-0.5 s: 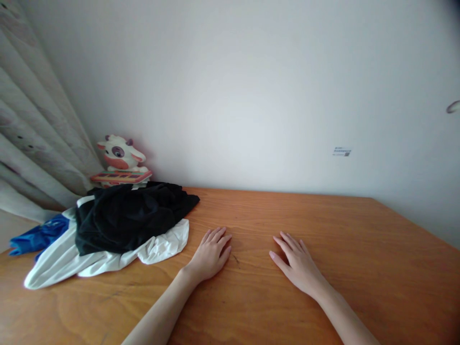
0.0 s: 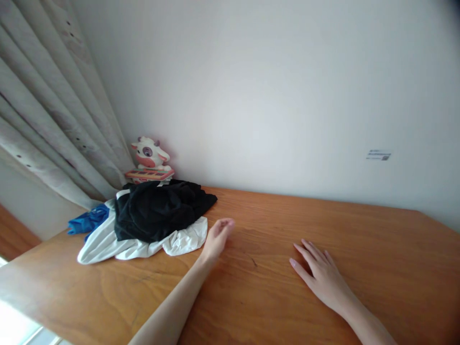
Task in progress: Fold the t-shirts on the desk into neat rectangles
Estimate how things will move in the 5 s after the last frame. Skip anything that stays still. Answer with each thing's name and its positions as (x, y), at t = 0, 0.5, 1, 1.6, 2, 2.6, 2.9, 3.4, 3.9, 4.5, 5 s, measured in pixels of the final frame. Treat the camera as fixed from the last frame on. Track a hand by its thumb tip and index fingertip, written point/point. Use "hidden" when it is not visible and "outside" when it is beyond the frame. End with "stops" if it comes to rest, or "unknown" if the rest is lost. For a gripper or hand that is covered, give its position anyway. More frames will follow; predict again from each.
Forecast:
black t-shirt with pink panther print: (162, 206) (162, 206) (197, 216) (241, 244) (245, 250) (277, 237) (282, 231) (262, 238) (260, 235) (261, 236) (263, 241)
left hand: (230, 222)/(231, 222) (166, 216)/(187, 204) (227, 221)/(228, 240) (235, 234)/(225, 227) (260, 256)/(258, 258) (243, 244)/(240, 225) (241, 236)/(240, 240) (217, 219)/(209, 217) (267, 279)/(261, 261) (260, 258)/(260, 259) (259, 268)/(259, 250)
right hand: (291, 262)/(293, 247) (292, 262)/(294, 246) (291, 262)/(294, 247) (296, 258)/(293, 245) (269, 301)/(271, 244) unknown

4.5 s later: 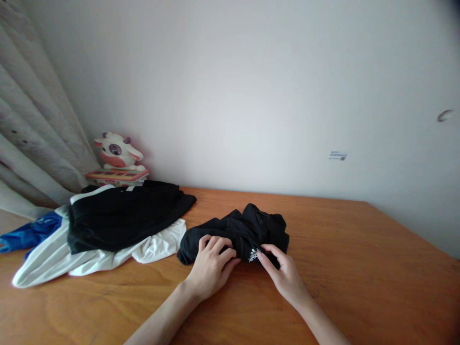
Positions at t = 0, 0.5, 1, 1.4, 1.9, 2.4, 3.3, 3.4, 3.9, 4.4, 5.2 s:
black t-shirt with pink panther print: (239, 234) (240, 239) (251, 242) (260, 243) (257, 242) (252, 246) (248, 254) (248, 256) (250, 264) (257, 268) (254, 271)
left hand: (235, 256)/(235, 257) (235, 266)/(235, 248) (199, 229)/(198, 232) (243, 289)/(237, 245) (211, 228)/(215, 228) unknown

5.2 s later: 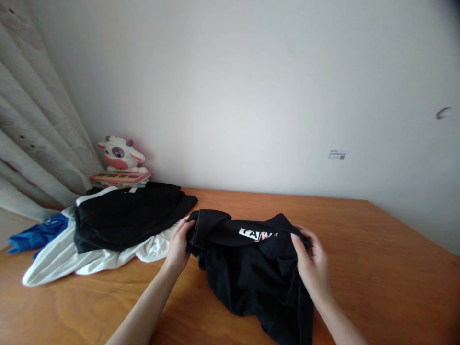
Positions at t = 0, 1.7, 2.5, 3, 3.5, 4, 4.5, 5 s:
left hand: (196, 220)/(197, 217) (197, 228)/(194, 221) (209, 241)/(209, 237) (197, 227)/(190, 227) (201, 242)/(214, 237) (196, 228)/(201, 218) (206, 234)/(202, 243) (189, 224)/(189, 216)

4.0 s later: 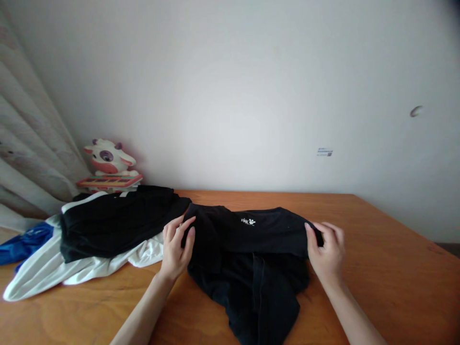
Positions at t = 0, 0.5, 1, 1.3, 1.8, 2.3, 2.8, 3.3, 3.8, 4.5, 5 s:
black t-shirt with pink panther print: (250, 264) (248, 274) (249, 271) (249, 273) (246, 270) (248, 258) (246, 252) (245, 248) (245, 247) (244, 227) (246, 249)
left hand: (189, 230)/(193, 220) (199, 235)/(195, 245) (181, 226)/(181, 219) (191, 238)/(197, 229) (175, 239)/(182, 231) (179, 202)/(174, 186) (230, 262)/(224, 240) (230, 242)/(224, 229) (229, 297)/(239, 261) (227, 243)/(233, 244) (209, 227)/(211, 251)
right hand: (306, 227)/(308, 224) (295, 236)/(295, 233) (303, 228)/(300, 224) (295, 231)/(291, 226) (305, 250)/(311, 262) (292, 221)/(291, 211) (262, 255)/(268, 238) (266, 237)/(267, 228) (278, 235)/(274, 233) (280, 221)/(278, 220) (314, 225)/(313, 221)

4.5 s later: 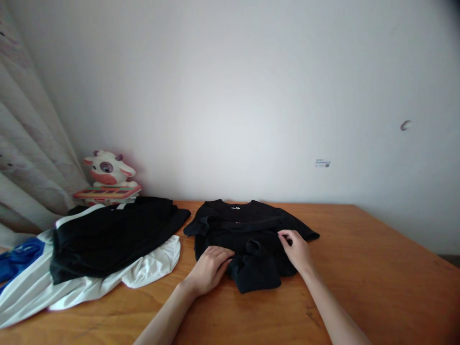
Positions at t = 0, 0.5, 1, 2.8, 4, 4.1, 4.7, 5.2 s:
black t-shirt with pink panther print: (246, 241) (248, 265) (248, 273) (247, 278) (247, 280) (247, 280) (248, 283) (248, 284)
left hand: (229, 260)/(235, 259) (210, 242)/(212, 269) (224, 269)/(223, 290) (171, 232)/(169, 226) (202, 261)/(203, 266) (202, 257)/(204, 260) (207, 258)/(207, 257) (213, 245)/(215, 240)
right hand: (282, 234)/(281, 234) (318, 239)/(316, 235) (298, 247)/(300, 245) (287, 252)/(288, 247) (273, 268)/(276, 272) (275, 264)/(277, 270) (279, 261)/(283, 267) (286, 250)/(284, 251)

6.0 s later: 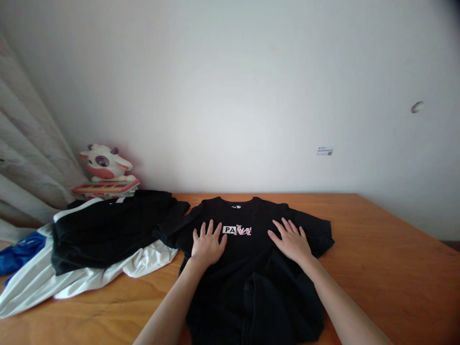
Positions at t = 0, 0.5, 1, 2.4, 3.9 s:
black t-shirt with pink panther print: (252, 265) (248, 265) (250, 257) stops
left hand: (224, 237)/(220, 225) (223, 238)/(219, 227) (223, 238)/(220, 227) (224, 224)/(220, 214) (221, 215)/(221, 219)
right hand: (270, 232)/(274, 221) (258, 219)/(261, 213) (226, 212)/(234, 206) (254, 216)/(260, 208) (264, 232)/(263, 226)

